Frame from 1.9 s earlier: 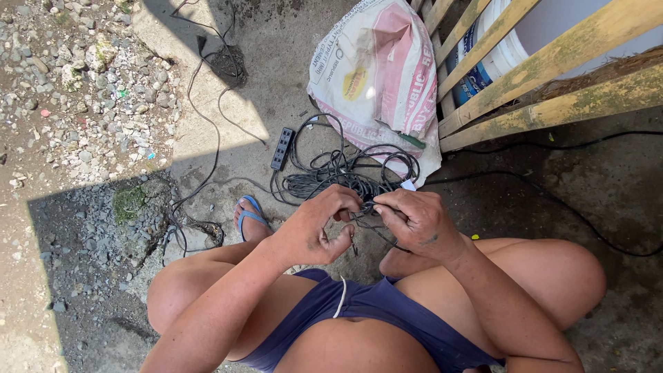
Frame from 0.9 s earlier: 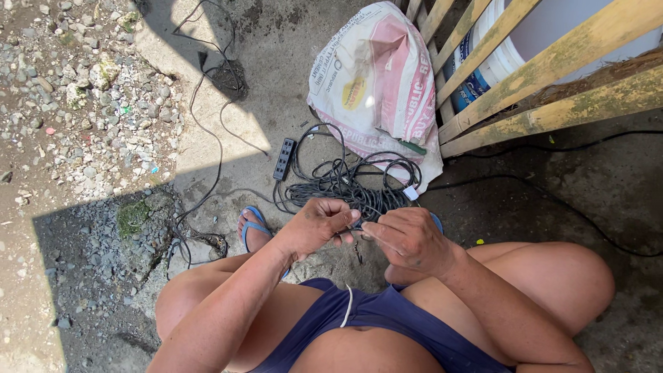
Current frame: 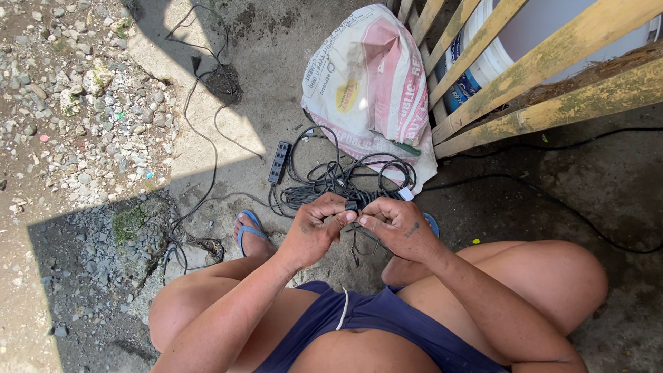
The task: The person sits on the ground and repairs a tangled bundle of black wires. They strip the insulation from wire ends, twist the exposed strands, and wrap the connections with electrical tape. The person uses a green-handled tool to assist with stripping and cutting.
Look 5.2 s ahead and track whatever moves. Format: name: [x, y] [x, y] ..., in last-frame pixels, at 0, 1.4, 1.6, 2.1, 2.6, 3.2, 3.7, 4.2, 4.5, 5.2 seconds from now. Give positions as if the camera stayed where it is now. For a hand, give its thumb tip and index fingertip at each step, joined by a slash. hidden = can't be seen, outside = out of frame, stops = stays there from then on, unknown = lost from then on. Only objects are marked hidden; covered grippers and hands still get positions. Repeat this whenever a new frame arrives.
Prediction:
left hand: [353, 216]/[357, 217] [347, 243]/[370, 225] [347, 244]/[368, 228] [341, 246]/[369, 220] [345, 213]/[352, 244] [351, 219]/[347, 236] [352, 222]/[351, 235] [355, 241]/[369, 230] [357, 251]/[366, 225] [355, 234]/[355, 222]
right hand: [364, 221]/[367, 220] [374, 216]/[369, 220] [373, 228]/[374, 225] [371, 219]/[375, 211] [362, 229]/[365, 222] [360, 239]/[367, 238] [365, 233]/[370, 233] [375, 219]/[377, 220] [377, 223]/[379, 220] [369, 229]/[369, 226]

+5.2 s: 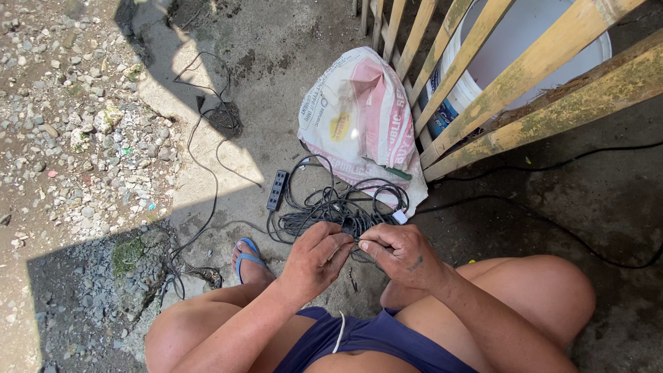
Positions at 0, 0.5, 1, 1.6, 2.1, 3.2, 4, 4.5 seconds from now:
black electrical tape roll: hidden hidden hidden [373, 229] [358, 231] [348, 219] [359, 222] [359, 223]
left hand: [350, 249]/[349, 237] [346, 260]/[362, 235] [357, 265]/[372, 250] [347, 247]/[340, 216] [367, 269]/[364, 267] [344, 239]/[340, 239] [350, 234]/[350, 229] [349, 237]/[351, 239]
right hand: [363, 245]/[362, 242] [380, 233]/[370, 242] [366, 237]/[367, 255] [365, 239]/[359, 230] [359, 241]/[359, 242] [359, 252]/[353, 229] [353, 229]/[354, 227] [351, 229]/[349, 218]

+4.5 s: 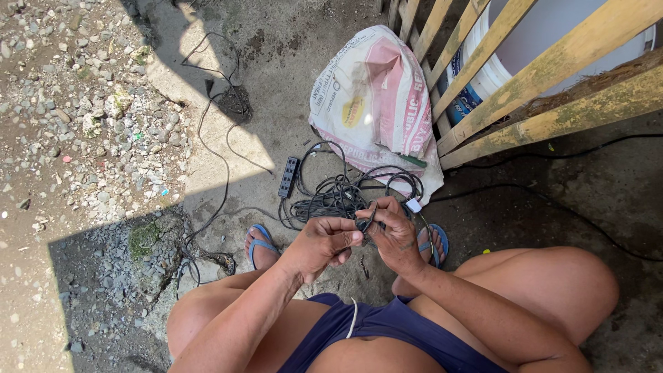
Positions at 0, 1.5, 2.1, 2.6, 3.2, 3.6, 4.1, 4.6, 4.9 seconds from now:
black electrical tape roll: [369, 220] [373, 222] [377, 233] [382, 236] [373, 239] [372, 230] [372, 220] [380, 221] [379, 230]
left hand: [359, 235]/[361, 236] [368, 239]/[373, 238] [364, 234]/[375, 233] [365, 246]/[364, 247] [354, 252]/[357, 238] [345, 256]/[358, 235] [357, 258]/[368, 240] [364, 245]/[353, 220] [364, 241]/[372, 237]
right hand: [361, 226]/[359, 214] [376, 230]/[376, 230] [390, 246]/[385, 244] [394, 245]/[375, 255] [377, 247]/[373, 237] [385, 227]/[372, 237] [374, 231]/[363, 231] [377, 228]/[371, 223] [377, 236]/[370, 223]

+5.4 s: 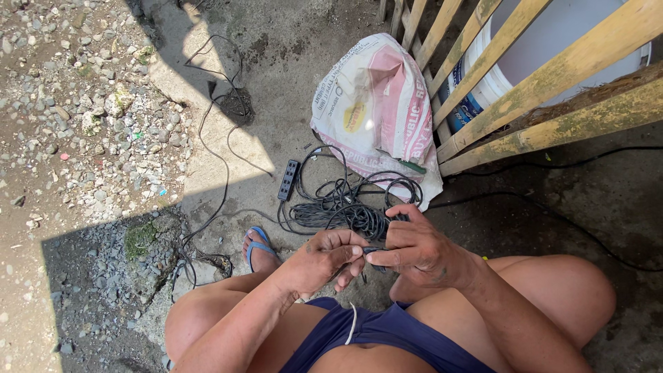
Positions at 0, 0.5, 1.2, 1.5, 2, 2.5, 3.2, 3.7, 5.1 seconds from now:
black electrical tape roll: [375, 252] [378, 244] [382, 233] [381, 239] [378, 234] [382, 225] [375, 235] [370, 241] hidden
left hand: [358, 249]/[365, 253] [363, 249]/[361, 250] [358, 268]/[372, 246] [358, 276]/[375, 255] [355, 271]/[372, 245] [368, 247]/[368, 233] [359, 233]/[365, 245] [354, 234]/[360, 238] [350, 244]/[358, 217]
right hand: [385, 263]/[372, 263] [385, 256]/[373, 250] [389, 240]/[375, 221] [382, 256]/[373, 242] [382, 230]/[377, 228] [376, 224]/[378, 215] [370, 247]/[366, 239] [380, 254]/[365, 249] [373, 240]/[370, 237]

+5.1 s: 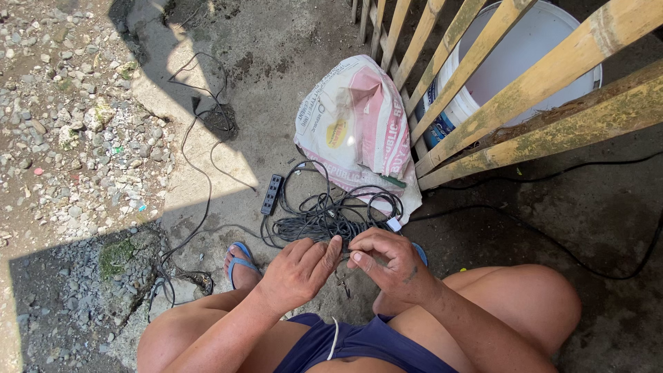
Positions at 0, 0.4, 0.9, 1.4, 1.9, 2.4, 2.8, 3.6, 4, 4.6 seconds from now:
left hand: [332, 259]/[339, 234] [342, 254]/[338, 234] [338, 258]/[348, 252] [342, 262]/[346, 260] [338, 261]/[344, 265] [344, 273]/[344, 273] [341, 266]/[340, 250] [347, 256]/[350, 241] [337, 256]/[341, 240] [340, 248]/[337, 247]
right hand: [354, 255]/[351, 253] [355, 242]/[350, 241] [348, 250]/[351, 248] [348, 261]/[350, 256] [363, 270]/[341, 262] [362, 268]/[354, 258] [359, 255]/[351, 249] [364, 257]/[358, 236] [359, 256]/[352, 243] [354, 248]/[354, 242]

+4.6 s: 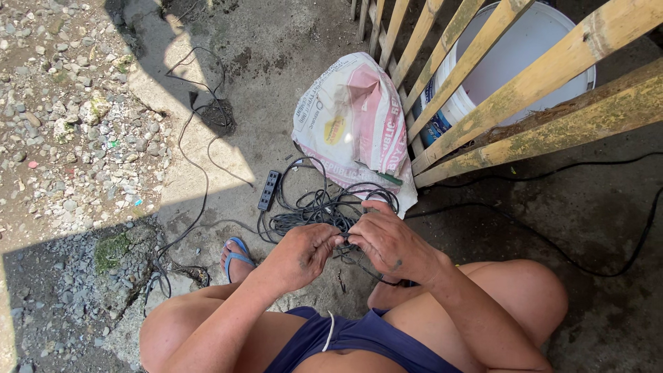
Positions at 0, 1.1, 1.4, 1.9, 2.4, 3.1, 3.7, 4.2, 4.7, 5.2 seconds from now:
tangled black wire bundle with white connector: [324, 216] [323, 220] [337, 225] [332, 211] [344, 230] [341, 226] [327, 219] [356, 232] [358, 238] [355, 243]
black electrical tape roll: hidden [379, 222] [375, 227] [362, 235] hidden hidden hidden hidden hidden hidden
left hand: [340, 242]/[337, 241] [239, 275]/[264, 295] [319, 240]/[322, 222] [339, 230]/[341, 225] [316, 223]/[314, 221] [322, 254]/[321, 236] [361, 232]/[365, 226] [341, 221]/[348, 228] [337, 210]/[339, 227] [338, 207]/[345, 219]
right hand: [354, 241]/[354, 236] [363, 226]/[361, 217] [355, 232]/[357, 225] [347, 249]/[348, 229] [385, 193]/[387, 194] [404, 180]/[403, 182] [432, 145]/[427, 152] [403, 157]/[401, 168] [359, 207]/[344, 193] [356, 202]/[354, 207]

